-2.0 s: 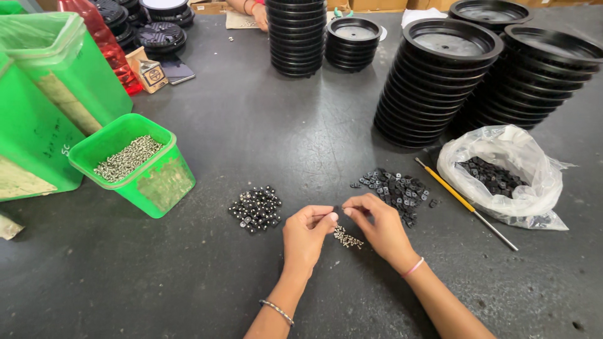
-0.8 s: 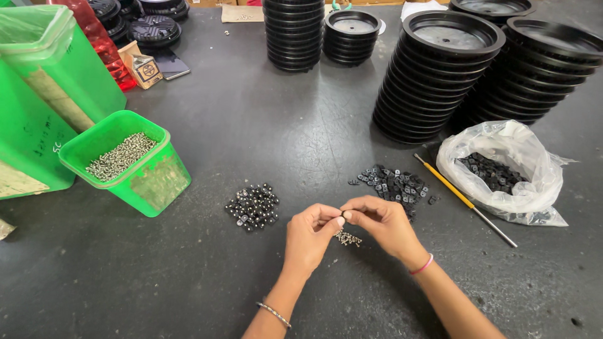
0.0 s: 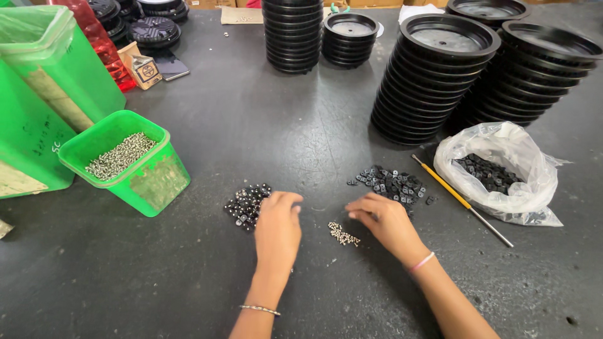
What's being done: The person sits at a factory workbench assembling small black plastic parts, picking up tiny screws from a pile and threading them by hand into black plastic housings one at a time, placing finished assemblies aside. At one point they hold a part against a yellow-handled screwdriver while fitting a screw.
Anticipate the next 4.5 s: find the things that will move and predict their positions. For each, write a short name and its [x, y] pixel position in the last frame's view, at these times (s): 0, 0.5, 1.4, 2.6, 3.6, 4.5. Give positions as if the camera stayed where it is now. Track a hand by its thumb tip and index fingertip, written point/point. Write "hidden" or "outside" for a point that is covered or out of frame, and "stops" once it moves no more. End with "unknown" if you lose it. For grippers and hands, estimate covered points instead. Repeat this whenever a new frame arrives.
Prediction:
small black plastic housing: hidden [357, 204] [340, 225] [340, 214] [322, 204] [335, 216]
tiny silver screw: hidden hidden hidden [341, 214] [322, 203] [334, 215]
left hand: [297, 207]/[297, 198] [304, 211]/[306, 204] [329, 214]/[324, 211] [336, 217]/[336, 213] [323, 210]/[325, 199] [336, 223]/[334, 219]
right hand: [351, 216]/[349, 208] [368, 199]/[366, 191] [348, 228]/[345, 220] [348, 219]/[346, 212] [341, 230]/[336, 224] [345, 219]/[342, 213]

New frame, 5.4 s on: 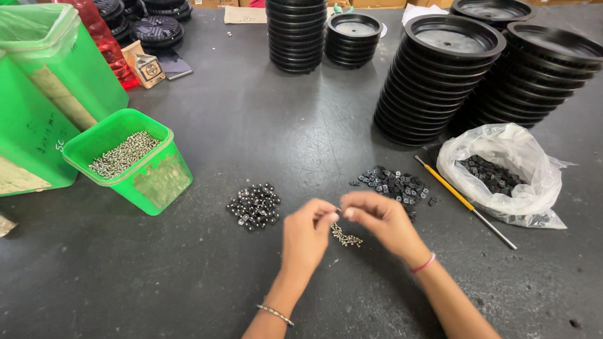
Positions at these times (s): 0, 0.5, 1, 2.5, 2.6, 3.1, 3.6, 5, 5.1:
small black plastic housing: hidden hidden hidden [320, 208] [319, 209] [331, 214] [334, 217] [317, 202] [319, 200]
tiny silver screw: hidden hidden hidden hidden hidden [336, 215] [335, 217] [319, 200] [321, 199]
left hand: [334, 212]/[331, 208] [256, 202]/[257, 200] [275, 198]/[272, 191] [318, 213]/[316, 202] [317, 214]/[315, 204] [327, 220]/[326, 216] [331, 221]/[329, 218] [315, 208]/[315, 202] [317, 208]/[316, 202]
right hand: [351, 214]/[346, 205] [390, 204]/[390, 194] [386, 202]/[384, 194] [337, 232]/[331, 224] [337, 234]/[330, 226] [342, 219]/[339, 212] [342, 220]/[340, 214] [332, 229]/[332, 222] [336, 225]/[335, 219]

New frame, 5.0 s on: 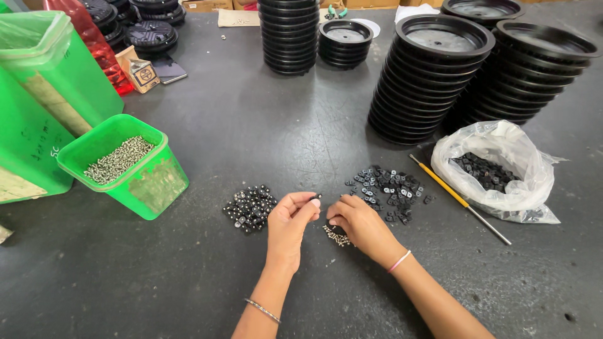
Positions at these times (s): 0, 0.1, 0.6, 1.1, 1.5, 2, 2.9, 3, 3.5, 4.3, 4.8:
small black plastic housing: [318, 197] [319, 195] [323, 199] [339, 208] [340, 208] [346, 213] hidden hidden hidden hidden hidden
small black plastic housing: hidden hidden hidden hidden hidden hidden hidden hidden [344, 218] [336, 203] [344, 205]
tiny silver screw: hidden [331, 220] [339, 206] [341, 207] [342, 207] [346, 213] hidden hidden hidden hidden hidden
left hand: [316, 203]/[315, 196] [318, 202]/[316, 197] [323, 206]/[324, 199] [338, 214]/[337, 209] [338, 213]/[337, 211] [343, 217]/[341, 213] [270, 198]/[270, 193] [285, 199]/[284, 191] [333, 210]/[330, 207] [334, 207]/[333, 202] [340, 208]/[338, 204]
right hand: [332, 222]/[332, 216] [337, 219]/[335, 213] [348, 210]/[341, 203] [348, 211]/[346, 204] [348, 211]/[346, 206] [351, 215]/[348, 208] [369, 200]/[367, 191] [367, 200]/[365, 192] [350, 216]/[345, 206] [352, 208]/[354, 202] [349, 209]/[351, 203]

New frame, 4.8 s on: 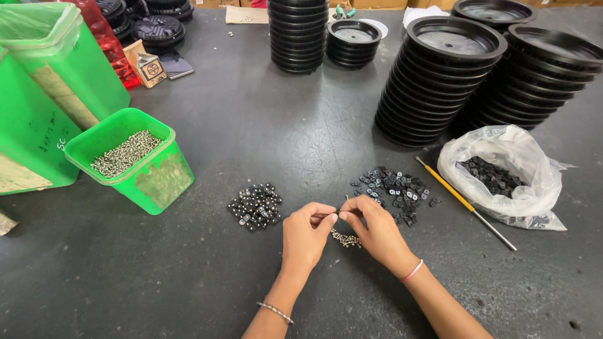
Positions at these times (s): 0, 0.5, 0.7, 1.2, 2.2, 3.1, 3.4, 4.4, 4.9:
small black plastic housing: [337, 212] [340, 209] [338, 208] [338, 207] [344, 214] [323, 203] [333, 208] [335, 209] [345, 212]
tiny silver screw: [339, 212] [342, 207] [346, 205] [343, 207] [345, 214] [325, 203] [335, 207] hidden hidden
left hand: [334, 215]/[332, 211] [336, 213]/[335, 208] [333, 212]/[332, 206] [333, 211]/[332, 206] [339, 216]/[339, 211] [323, 205]/[320, 205] [331, 213]/[332, 204] [334, 215]/[335, 210] [345, 217]/[344, 215]
right hand: [343, 216]/[346, 210] [349, 212]/[345, 206] [352, 210]/[348, 203] [350, 212]/[347, 205] [349, 218]/[346, 210] [359, 218]/[353, 211] [361, 220]/[357, 213] [351, 218]/[348, 206] [355, 213]/[361, 199]

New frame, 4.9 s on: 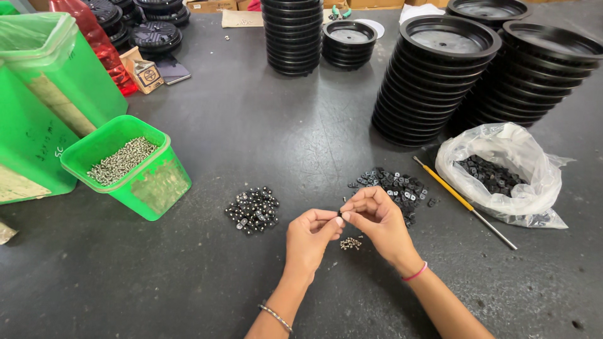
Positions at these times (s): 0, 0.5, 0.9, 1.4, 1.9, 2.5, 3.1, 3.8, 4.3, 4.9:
small black plastic housing: hidden hidden hidden hidden hidden [344, 221] [333, 215] [344, 214] [349, 217] [330, 206]
tiny silver screw: hidden hidden hidden hidden hidden hidden [354, 211] [347, 214] [351, 216] [331, 205]
left hand: [339, 219]/[338, 217] [341, 220]/[340, 218] [341, 224]/[340, 221] [333, 219]/[331, 214] [267, 201]/[268, 197] [338, 218]/[337, 213] [332, 218]/[335, 212] [341, 217]/[340, 213] [346, 220]/[346, 215] [333, 210]/[333, 207]
right hand: [349, 214]/[354, 200] [352, 217]/[350, 201] [351, 220]/[348, 210] [352, 216]/[349, 202] [378, 205]/[380, 200] [349, 228]/[350, 218] [358, 214]/[359, 207] [353, 219]/[351, 211] [356, 220]/[352, 214] [373, 220]/[367, 212]

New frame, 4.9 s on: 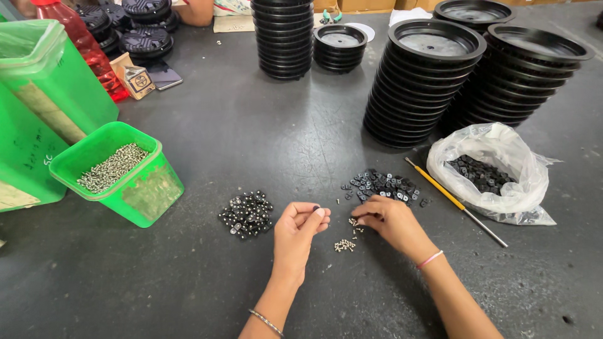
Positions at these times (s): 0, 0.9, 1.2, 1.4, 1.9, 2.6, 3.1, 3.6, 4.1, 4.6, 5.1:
small black plastic housing: [317, 208] [335, 217] [335, 220] [336, 220] [336, 222] hidden hidden hidden hidden hidden hidden
tiny silver screw: [355, 218] [339, 217] [338, 219] [338, 219] [337, 221] hidden hidden hidden hidden hidden hidden
tiny silver screw: hidden hidden hidden hidden hidden hidden hidden [349, 223] [342, 221] [332, 221] [336, 222]
left hand: [319, 212]/[319, 209] [333, 223]/[333, 217] [335, 226]/[334, 220] [336, 226]/[335, 222] [331, 224]/[329, 220] [258, 215]/[253, 207] [329, 225]/[323, 210] [323, 225]/[325, 215] [326, 227]/[327, 221] [329, 226]/[329, 224] [332, 228]/[333, 225]
right hand: [360, 221]/[354, 213] [345, 221]/[344, 214] [344, 223]/[343, 216] [345, 223]/[343, 220] [343, 225]/[337, 219] [364, 213]/[372, 204] [353, 216]/[353, 214] [356, 226]/[350, 218] [347, 222]/[346, 215] [337, 226]/[338, 218] [341, 224]/[337, 216]

